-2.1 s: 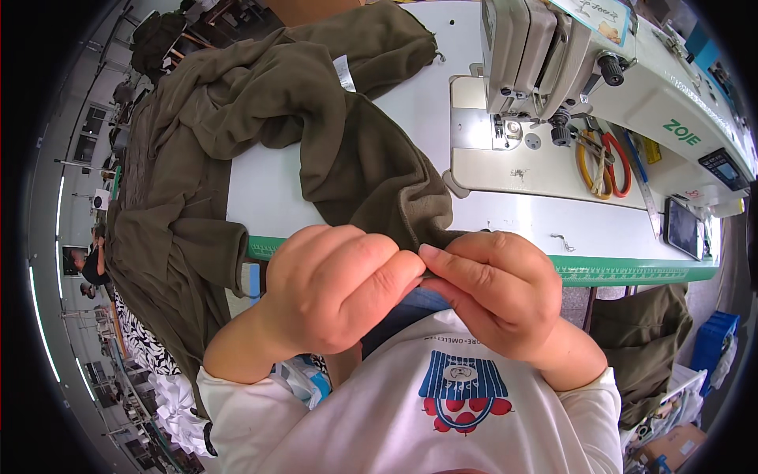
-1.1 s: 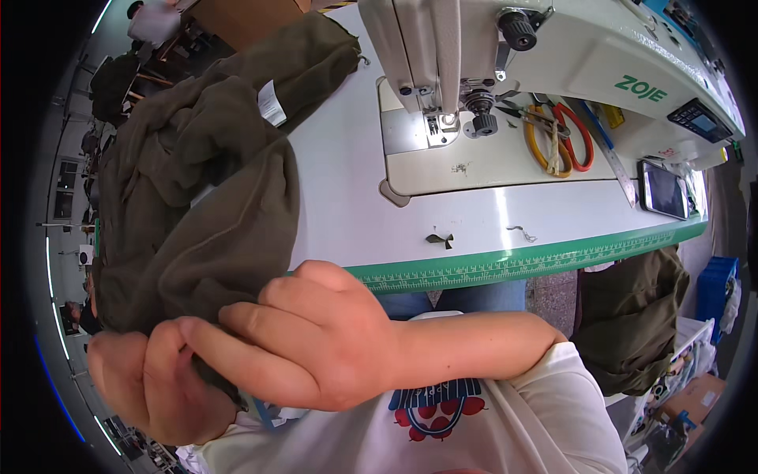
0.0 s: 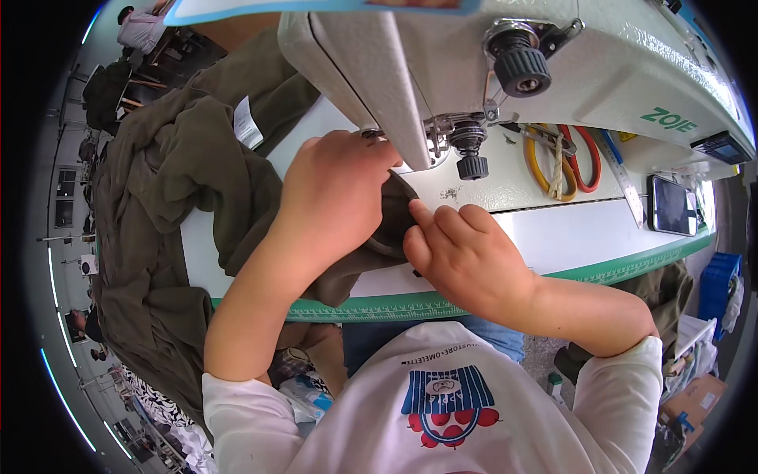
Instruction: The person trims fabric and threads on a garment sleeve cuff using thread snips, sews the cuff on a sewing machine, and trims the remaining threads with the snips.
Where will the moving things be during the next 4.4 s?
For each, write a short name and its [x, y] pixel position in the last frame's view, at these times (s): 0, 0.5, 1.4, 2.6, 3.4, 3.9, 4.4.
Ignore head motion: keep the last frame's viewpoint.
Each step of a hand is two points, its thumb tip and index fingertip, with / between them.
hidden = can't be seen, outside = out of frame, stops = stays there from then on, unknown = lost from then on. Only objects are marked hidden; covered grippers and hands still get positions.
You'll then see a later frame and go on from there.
olive green fleece garment: [219, 168] [221, 162] [225, 156] [221, 153] stops
left hand: [389, 180]/[393, 172] [376, 142]/[375, 121] [396, 114]/[401, 96] [402, 190]/[411, 169] [397, 205]/[417, 172] [396, 194]/[410, 166] [396, 196]/[412, 169]
right hand: [439, 252]/[430, 236] [424, 246]/[426, 238] [430, 239]/[435, 236] [433, 223]/[434, 213] [434, 225]/[438, 218] [440, 217]/[436, 203] [443, 216]/[439, 202]

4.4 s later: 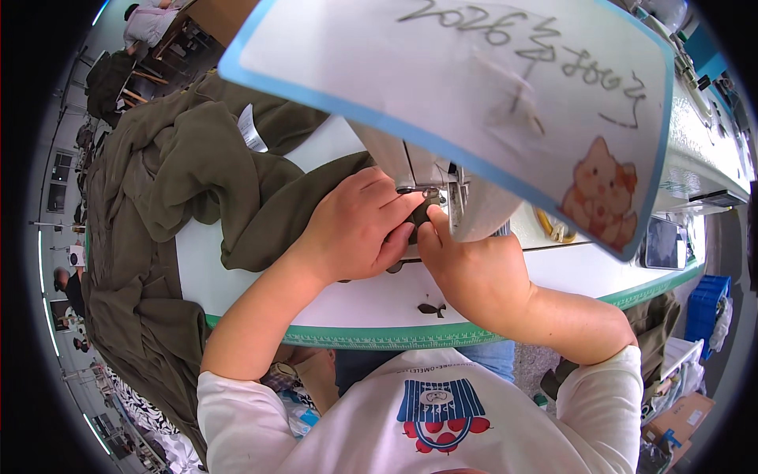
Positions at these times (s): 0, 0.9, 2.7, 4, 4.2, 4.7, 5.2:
olive green fleece garment: [225, 169] [222, 182] [235, 175] [233, 176] [231, 175] [230, 188] [246, 210]
metal thread snips with black blades: hidden hidden [402, 205] [403, 205] [407, 200] [397, 205] [415, 248]
left hand: [401, 231]/[419, 205] [547, 200]/[554, 185] [395, 216]/[396, 197] [399, 215]/[395, 201] [398, 215]/[404, 191] [385, 226]/[386, 196] [411, 261]/[408, 237]
right hand: [447, 254]/[444, 240] [425, 264]/[417, 226] [444, 256]/[438, 238] [446, 257]/[440, 237] [448, 252]/[440, 228] [447, 238]/[440, 223] [443, 195]/[448, 179]

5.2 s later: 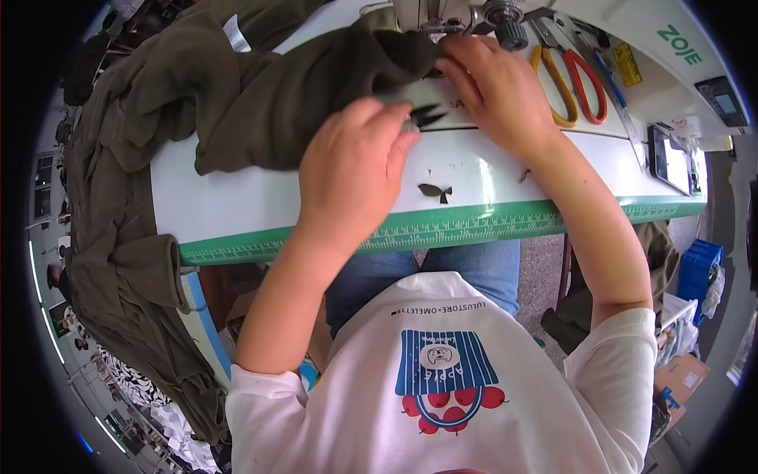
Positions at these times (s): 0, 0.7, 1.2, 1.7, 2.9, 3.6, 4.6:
olive green fleece garment: [225, 89] [228, 106] [227, 106] [227, 107] [215, 102] [218, 65] [214, 54]
metal thread snips with black blades: [416, 120] [402, 78] [405, 76] hidden [384, 97] [399, 179] [399, 179]
left hand: [411, 136]/[407, 109] [399, 84]/[401, 63] [401, 85]/[402, 64] unknown
right hand: [445, 66]/[449, 51] [456, 55]/[468, 50] [457, 57]/[467, 53] [460, 61]/[469, 59] [448, 69]/[455, 57] [453, 125]/[449, 112] [453, 135]/[439, 107]

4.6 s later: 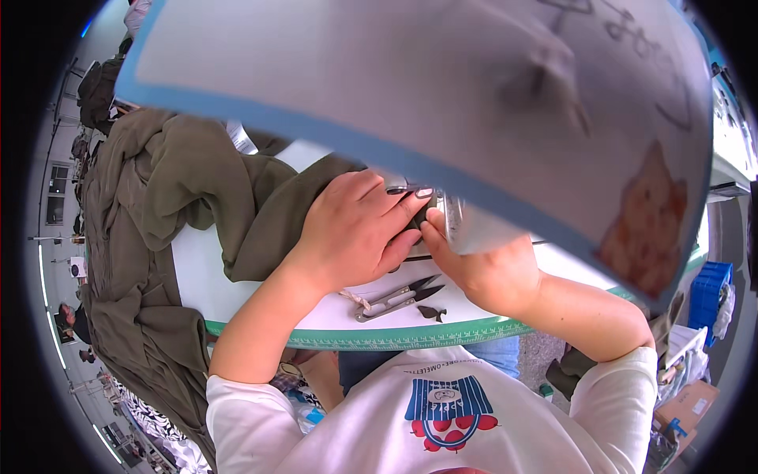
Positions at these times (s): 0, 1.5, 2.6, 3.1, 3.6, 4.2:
olive green fleece garment: [221, 174] [217, 172] [216, 173] [212, 177] [201, 185] [167, 243]
metal thread snips with black blades: [398, 299] [398, 299] [398, 299] [378, 307] [451, 290] [394, 312]
left hand: [408, 235]/[416, 203] [404, 244]/[413, 207] [405, 228]/[407, 199] [407, 209]/[402, 183] [348, 244]/[337, 235] [215, 338]/[229, 323]
right hand: [448, 252]/[435, 229] [449, 253]/[446, 242] [451, 234]/[450, 225] [421, 314]/[401, 297] [456, 298]/[446, 286] [355, 316]/[351, 284]

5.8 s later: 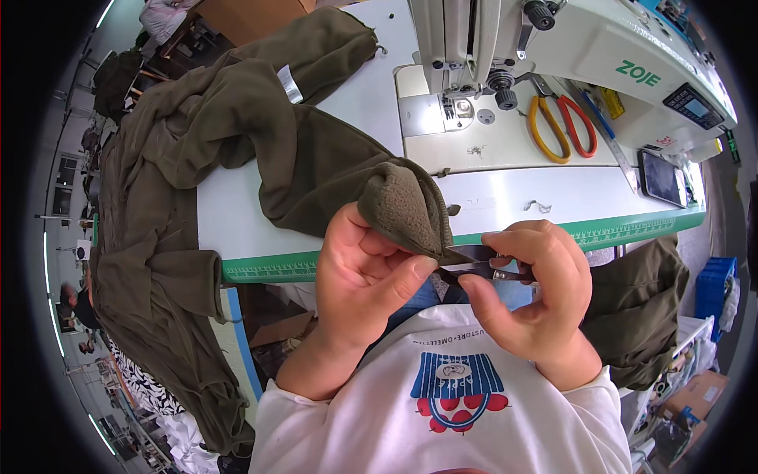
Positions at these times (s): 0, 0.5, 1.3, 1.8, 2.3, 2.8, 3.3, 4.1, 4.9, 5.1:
olive green fleece garment: [267, 124] [271, 121] [275, 123] [273, 116] [272, 124] [271, 132] [224, 145] [223, 173] [273, 178] [218, 213]
metal thread snips with black blades: [491, 263] [478, 262] [511, 238] [497, 303] [555, 243] [574, 123] [395, 184] [336, 256] [421, 61] [355, 153]
left hand: [422, 267]/[395, 202] [428, 266]/[403, 209] [432, 263]/[409, 204] [380, 229]/[365, 209] [355, 212]/[344, 158] [165, 171]/[167, 168] [209, 219]/[177, 207] [76, 180]/[73, 178] [127, 270]/[126, 265] [196, 303]/[181, 292]
right hand: [464, 277]/[493, 246] [460, 272]/[483, 247] [476, 270]/[501, 231] [480, 269]/[475, 252] [504, 250]/[508, 228] [572, 139]/[574, 108] [358, 232]/[359, 139] [348, 263]/[315, 237] [406, 69]/[404, 72] [344, 177]/[348, 110]

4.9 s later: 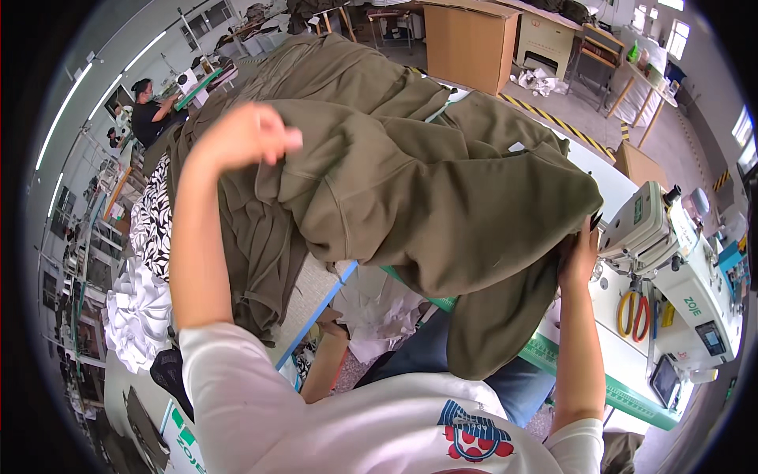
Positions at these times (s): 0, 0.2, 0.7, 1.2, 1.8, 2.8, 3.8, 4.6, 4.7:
olive green fleece garment: [444, 207] [420, 200] [356, 97] [416, 150] [428, 148] [522, 209] [545, 214] stops
metal thread snips with black blades: [593, 222] [538, 250] [511, 67] [556, 160] [540, 284] [533, 363] [585, 335] [580, 338] [578, 337]
left hand: [293, 151]/[287, 144] [314, 234]/[305, 213] [134, 2]/outside [393, 4]/[387, 3] [326, 66]/[308, 54] [510, 343]/[530, 338] [537, 317]/[543, 303] [541, 306]/[540, 291] [540, 311]/[540, 299]
right hand: [584, 220]/[577, 219] [519, 258]/[553, 223] [520, 18]/[511, 24] [538, 146]/[529, 146] [532, 268]/[514, 271] [505, 361]/[539, 324] [556, 325]/[558, 317] [552, 321]/[559, 315] [549, 322]/[557, 315]

